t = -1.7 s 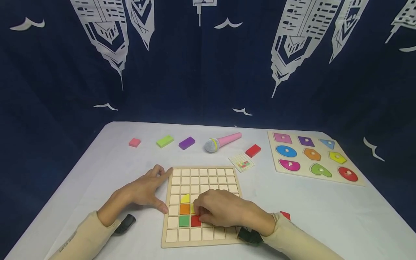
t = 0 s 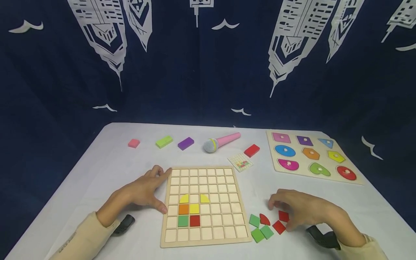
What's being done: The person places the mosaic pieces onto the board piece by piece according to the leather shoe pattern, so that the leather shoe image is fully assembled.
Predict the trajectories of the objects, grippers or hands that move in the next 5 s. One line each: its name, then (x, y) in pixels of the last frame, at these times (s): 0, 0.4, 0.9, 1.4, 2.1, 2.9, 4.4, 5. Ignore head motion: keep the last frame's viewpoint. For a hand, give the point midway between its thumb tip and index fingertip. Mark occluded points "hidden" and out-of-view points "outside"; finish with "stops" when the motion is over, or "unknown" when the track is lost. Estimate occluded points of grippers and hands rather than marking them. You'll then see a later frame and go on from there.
red square mosaic tile: (283, 216) (282, 214) (266, 209) (234, 208) (210, 217) (205, 219) stops
right hand: (282, 222) (284, 218) (267, 216) (237, 213) (216, 221) (212, 224) (243, 220) (256, 230)

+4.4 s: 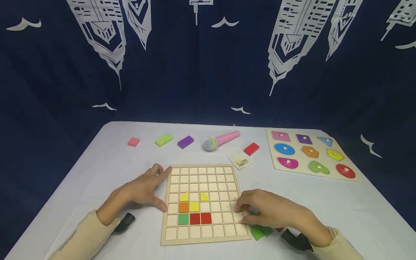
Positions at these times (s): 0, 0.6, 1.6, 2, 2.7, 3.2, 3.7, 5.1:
lime green square mosaic tile: (257, 233) (257, 233) (257, 229) (254, 211) (228, 202) (218, 215) stops
right hand: (243, 218) (256, 228) (263, 230) (259, 213) (236, 205) (226, 217) (224, 218) (230, 219)

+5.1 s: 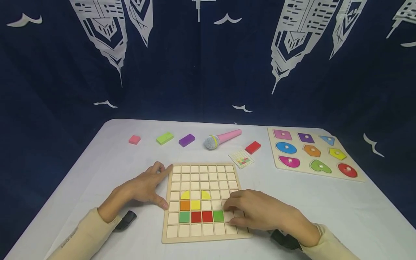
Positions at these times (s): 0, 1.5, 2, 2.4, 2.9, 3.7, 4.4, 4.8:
green square mosaic tile: (267, 226) (267, 226) (260, 220) (260, 221) (239, 211) (228, 214) stops
right hand: (231, 218) (270, 226) (264, 221) (264, 224) (242, 214) (235, 219) (238, 218) (239, 219)

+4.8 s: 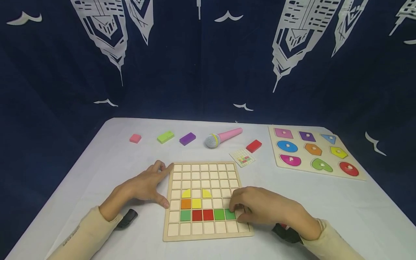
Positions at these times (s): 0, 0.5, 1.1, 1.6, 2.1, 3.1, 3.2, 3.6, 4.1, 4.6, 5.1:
green square mosaic tile: (254, 209) (254, 209) (254, 209) (254, 208) (251, 202) (221, 196) (218, 195) (210, 201) (207, 203) stops
right hand: (240, 217) (248, 209) (258, 211) (258, 212) (253, 205) (228, 197) (224, 196) (215, 199) (213, 200) (218, 207) (245, 206)

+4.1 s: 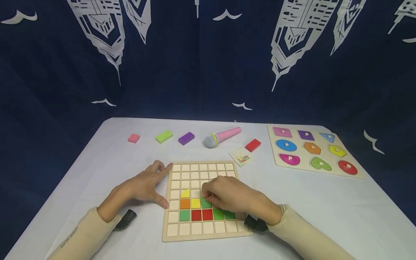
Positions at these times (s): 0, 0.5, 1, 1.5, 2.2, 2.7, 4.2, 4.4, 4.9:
red square mosaic tile: (280, 223) (280, 223) (280, 223) (280, 223) (278, 211) (256, 195) (217, 203) stops
right hand: (212, 200) (217, 207) (245, 205) (266, 210) (281, 216) (258, 200) (222, 206) (230, 206) (250, 207)

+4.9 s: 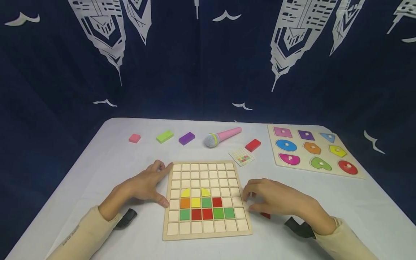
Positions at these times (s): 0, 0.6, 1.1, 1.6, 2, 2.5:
red quarter-circle mosaic tile: (265, 214) (264, 210) (264, 207) (254, 201) (237, 197) (227, 198)
right hand: (250, 206) (262, 214) (264, 213) (252, 204) (236, 201) (227, 201)

